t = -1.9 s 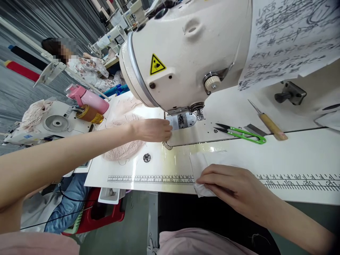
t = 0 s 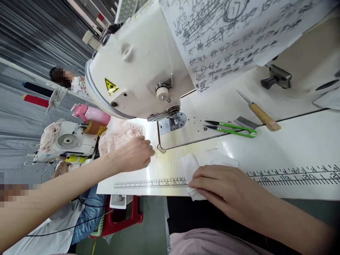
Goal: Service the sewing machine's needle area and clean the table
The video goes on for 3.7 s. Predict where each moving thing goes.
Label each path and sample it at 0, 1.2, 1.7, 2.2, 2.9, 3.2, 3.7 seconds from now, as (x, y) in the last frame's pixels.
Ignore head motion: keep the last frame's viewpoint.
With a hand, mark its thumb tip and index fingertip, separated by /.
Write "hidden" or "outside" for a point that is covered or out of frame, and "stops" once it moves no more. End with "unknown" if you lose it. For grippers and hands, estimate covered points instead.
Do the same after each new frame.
white tissue: (205, 166) (201, 176) (216, 177) (212, 145) (209, 112) stops
clear yellowish tape: (171, 161) (172, 167) (180, 166) (176, 167) (169, 171) (172, 171) (166, 179)
left hand: (148, 153)/(144, 158) (157, 172)/(145, 174) (167, 193)/(156, 193) (162, 206)/(154, 206) (160, 197)/(152, 202) (156, 197)/(145, 197) (150, 195)/(139, 197)
right hand: (202, 183)/(190, 189) (201, 189)/(190, 193) (235, 176)/(217, 169) unknown

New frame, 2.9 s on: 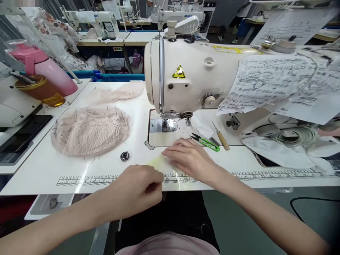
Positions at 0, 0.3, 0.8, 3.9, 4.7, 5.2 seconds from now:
clear yellowish tape: (165, 164) (168, 165) (171, 168) (166, 169) (163, 180) (161, 186)
left hand: (153, 188)/(147, 191) (151, 188)/(142, 185) (148, 184)/(136, 186) (136, 200)/(127, 208) (133, 210)/(126, 224) (133, 212)/(130, 229)
right hand: (175, 157)/(168, 153) (172, 149)/(171, 152) (190, 171)/(184, 163) (193, 157)/(189, 158) (199, 204)/(189, 195) (197, 226)/(184, 214)

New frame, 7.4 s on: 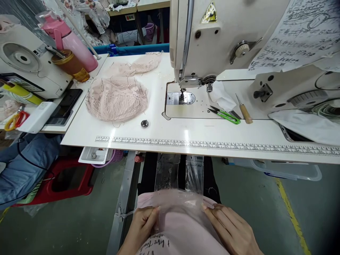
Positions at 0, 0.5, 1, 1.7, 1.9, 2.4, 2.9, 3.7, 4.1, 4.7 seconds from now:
clear yellowish tape: (180, 183) (180, 164) (185, 168) (196, 177) (200, 192) (200, 183) (216, 180) (202, 173) (204, 189) (198, 177)
left hand: (159, 206)/(154, 230) (173, 177)/(171, 187) unknown
right hand: (218, 219)/(204, 207) (199, 176)/(190, 171) (190, 158)/(187, 161) (212, 187)/(220, 195) (218, 188)/(227, 193) (198, 193)/(193, 159) (215, 175)/(199, 165) (198, 187)/(201, 169) (205, 184)/(206, 186) (205, 190)/(193, 181)

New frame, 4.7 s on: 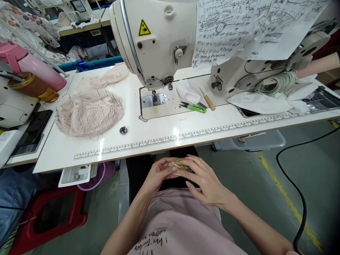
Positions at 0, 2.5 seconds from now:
left hand: (178, 167)/(177, 160) (131, 108)/(134, 106)
right hand: (188, 177)/(176, 172) (210, 134)/(208, 133)

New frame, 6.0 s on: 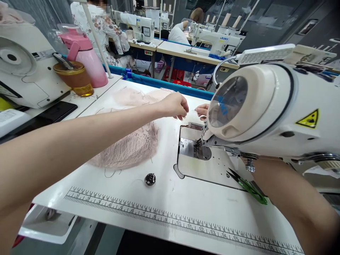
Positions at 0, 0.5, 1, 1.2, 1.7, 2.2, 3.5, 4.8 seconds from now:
left hand: (182, 113)/(186, 114) (181, 132)/(182, 122) (162, 133)/(164, 127) (177, 213)/(186, 192) outside outside outside (196, 153)/(192, 154)

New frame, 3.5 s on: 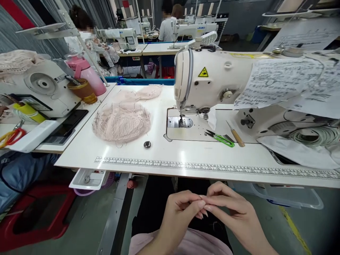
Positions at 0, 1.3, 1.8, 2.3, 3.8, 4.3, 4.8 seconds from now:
left hand: (205, 199)/(208, 208) (179, 123)/(176, 124) (180, 123)/(176, 124) (181, 121)/(175, 125) (182, 122)/(173, 123) (174, 115)/(170, 117) (167, 108)/(165, 112)

